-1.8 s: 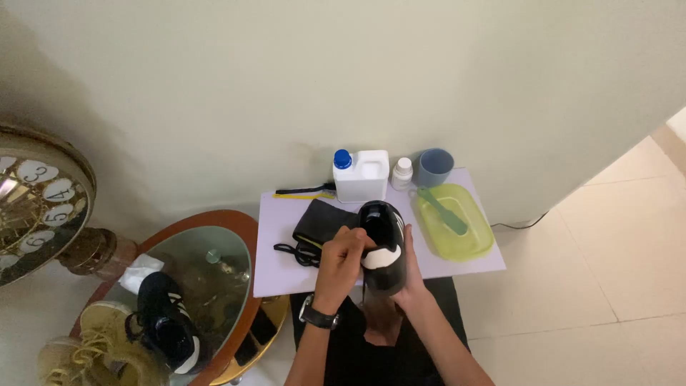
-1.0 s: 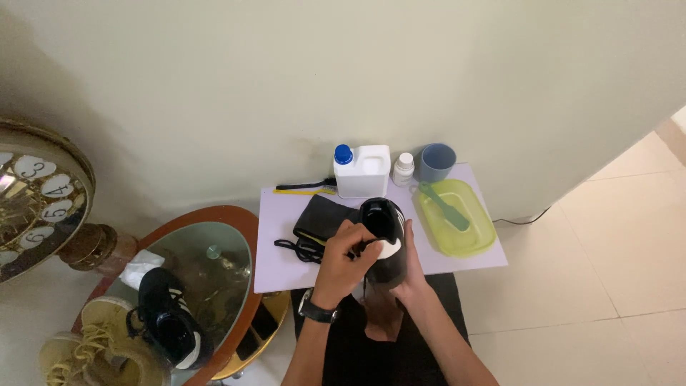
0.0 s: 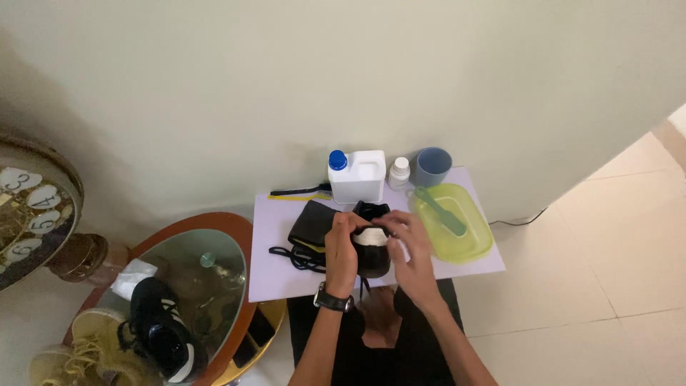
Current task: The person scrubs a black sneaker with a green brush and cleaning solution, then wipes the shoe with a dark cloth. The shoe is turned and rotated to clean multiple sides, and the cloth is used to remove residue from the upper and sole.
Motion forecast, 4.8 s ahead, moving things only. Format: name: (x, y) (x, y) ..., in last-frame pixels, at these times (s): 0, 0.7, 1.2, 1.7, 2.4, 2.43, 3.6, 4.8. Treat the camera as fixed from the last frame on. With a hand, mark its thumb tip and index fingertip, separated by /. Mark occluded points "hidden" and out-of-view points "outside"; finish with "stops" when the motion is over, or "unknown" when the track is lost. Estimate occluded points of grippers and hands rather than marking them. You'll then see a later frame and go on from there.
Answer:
black sneaker with white stripes: (371, 240) (423, 244) (423, 249) (420, 246) (423, 245) (422, 246) (419, 238) (361, 238)
green scrubbing brush: (442, 211) (440, 210) (440, 213) (438, 209) (426, 202) (420, 204) (424, 184) (367, 217)
left hand: (338, 213)/(368, 225) (432, 201)/(434, 192) (421, 190)/(422, 194) (423, 200)/(425, 204) (411, 195)/(407, 194) (411, 195)/(408, 194) (398, 181)/(402, 184) (373, 206)/(358, 210)
right hand: (392, 230)/(374, 218) (456, 246)/(443, 246) (459, 261)/(445, 261) (457, 263)/(443, 263) (468, 254)/(454, 254) (467, 255)/(453, 255) (459, 243)/(440, 247) (372, 245)/(372, 217)

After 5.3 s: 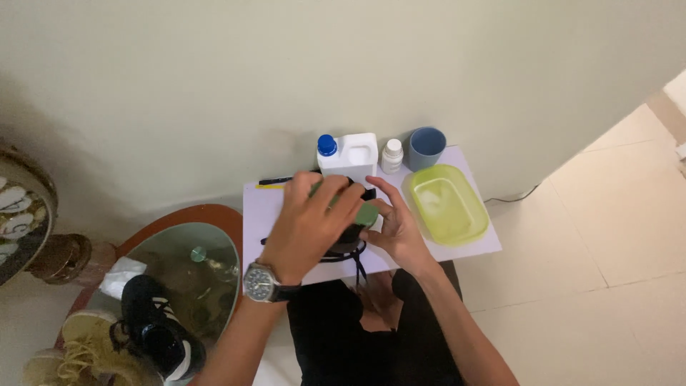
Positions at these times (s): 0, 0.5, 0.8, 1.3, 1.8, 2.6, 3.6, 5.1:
black sneaker with white stripes: (349, 233) (344, 214) (345, 216) (342, 212) (350, 225) (341, 212) (346, 220) (341, 214)
green scrubbing brush: (343, 207) (327, 183) (338, 187) (322, 175) (350, 201) (317, 175) (356, 203) (326, 177)
left hand: (362, 194)/(355, 192) (334, 165)/(323, 171) (354, 176)/(345, 174) (338, 165)/(329, 151) (361, 188)/(358, 177) (329, 171)/(315, 149) (364, 202)/(352, 174) (332, 170)/(306, 145)
right hand: (354, 238)/(368, 175) (350, 222)/(374, 148) (371, 235)/(374, 155) (382, 229)/(375, 145) (385, 228)/(381, 148) (385, 234)/(380, 151) (389, 235)/(388, 150) (389, 229)/(392, 153)

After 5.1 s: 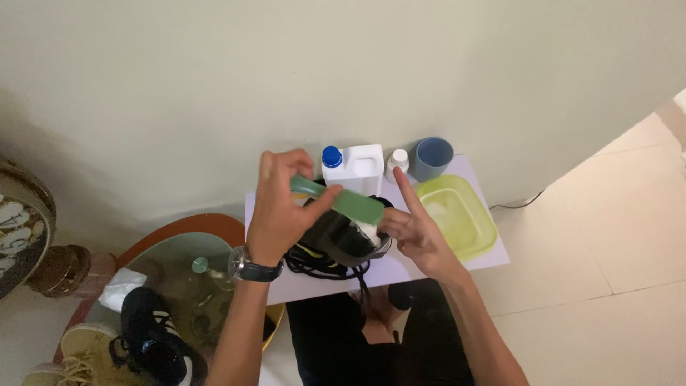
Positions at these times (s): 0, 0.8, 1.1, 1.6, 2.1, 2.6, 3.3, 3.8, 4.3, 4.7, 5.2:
black sneaker with white stripes: (348, 234) (347, 245) (347, 251) (350, 248) (351, 242) (348, 237) (354, 248) (347, 231) (351, 237) stops
green scrubbing brush: (333, 197) (346, 218) (357, 231) (354, 224) (341, 218) (333, 203) (361, 236) (328, 195) (337, 205) (354, 220) (346, 210)
left hand: (340, 190)/(312, 165) (357, 217)/(346, 190) (363, 221)/(355, 200) (368, 221)/(361, 202) (355, 212)/(345, 195) (344, 194)/(337, 181) (371, 215)/(361, 210) (337, 191)/(324, 166) (350, 199)/(340, 188) (355, 206)/(350, 198) (358, 208)/(344, 190)

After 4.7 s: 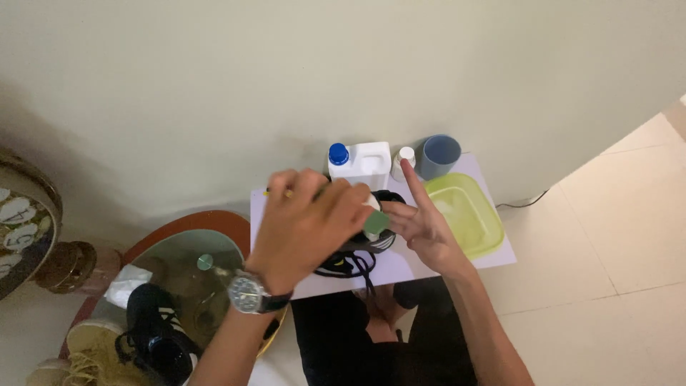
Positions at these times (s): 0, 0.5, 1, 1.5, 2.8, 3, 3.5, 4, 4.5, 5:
green scrubbing brush: (364, 218) (355, 207) (372, 223) (370, 217) (366, 215) (358, 207) (347, 196) (366, 216) (373, 223) (364, 220)
left hand: (365, 204)/(360, 196) (368, 206)/(354, 187) (382, 223)/(371, 198) (381, 216)/(369, 192) (375, 210)/(362, 186) (370, 203)/(351, 178) (353, 187)/(336, 168) (375, 214)/(358, 191) (384, 220)/(378, 199) (375, 216)/(364, 191)
right hand: (411, 245)/(410, 162) (412, 250)/(411, 164) (417, 247)/(414, 165) (415, 246)/(417, 164) (421, 249)/(419, 167) (422, 247)/(421, 172) (421, 251)/(421, 170) (419, 248)/(419, 166) (413, 253)/(412, 167) (419, 251)/(414, 174)

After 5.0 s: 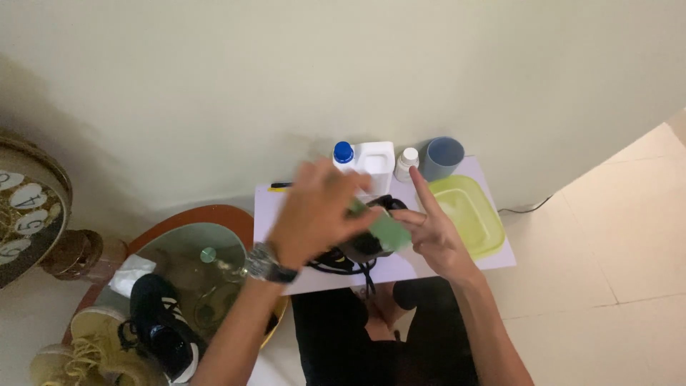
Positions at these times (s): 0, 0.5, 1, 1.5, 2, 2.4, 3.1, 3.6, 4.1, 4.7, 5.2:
black sneaker with white stripes: (366, 243) (368, 238) (376, 240) (370, 235) (369, 239) (371, 240) (390, 235) (399, 238) stops
green scrubbing brush: (368, 216) (361, 208) (379, 223) (378, 216) (381, 217) (368, 209) (370, 206) (371, 219) (384, 222) (392, 220) (389, 224)
left hand: (379, 212)/(369, 186) (370, 203)/(368, 183) (381, 203)/(374, 205) (387, 210)/(371, 189) (389, 208)/(366, 182) (365, 193)/(348, 186) (361, 191)/(349, 190) (364, 205)/(352, 203) (373, 206)/(357, 197) (384, 203)/(366, 193) (378, 210)/(364, 201)
right hand: (420, 248)/(419, 172) (416, 251)/(417, 169) (421, 248)/(419, 165) (420, 243)/(424, 166) (418, 246)/(426, 171) (420, 233)/(430, 175) (389, 284)/(445, 172) (392, 279)/(452, 176) stops

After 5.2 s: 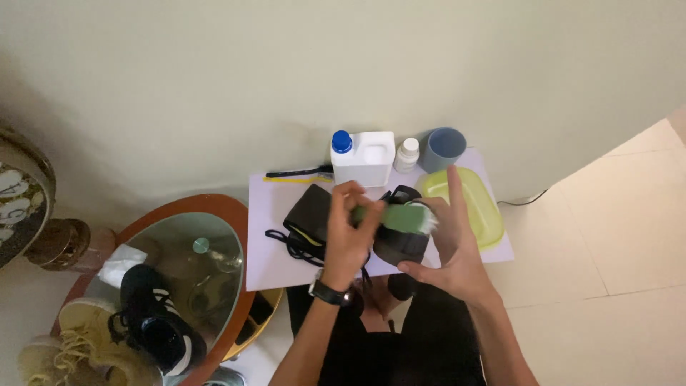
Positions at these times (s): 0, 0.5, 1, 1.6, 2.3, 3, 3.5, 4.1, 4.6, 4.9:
black sneaker with white stripes: (400, 237) (402, 232) (402, 236) (397, 232) (395, 233) (385, 213) (389, 223) (403, 208) (407, 214) (396, 227)
green scrubbing brush: (389, 217) (377, 213) (394, 213) (367, 209) (363, 210) (364, 211) (390, 215) (396, 217) (401, 219) (404, 219)
left hand: (378, 202)/(363, 192) (369, 198)/(354, 188) (384, 197)/(361, 185) (359, 194)/(335, 179) (360, 198)/(336, 184) (367, 201)/(347, 186) (378, 192)/(389, 175) (402, 207)/(407, 199) (413, 198)/(414, 203) (393, 191)/(391, 200)
right hand: (394, 270)/(456, 167) (397, 272)/(459, 167) (395, 271)/(456, 167) (393, 270)/(453, 166) (386, 269)/(449, 163) (370, 249)/(435, 153) (366, 239)/(429, 149) (367, 241)/(432, 152) (369, 242)/(434, 153) (372, 237)/(439, 148)

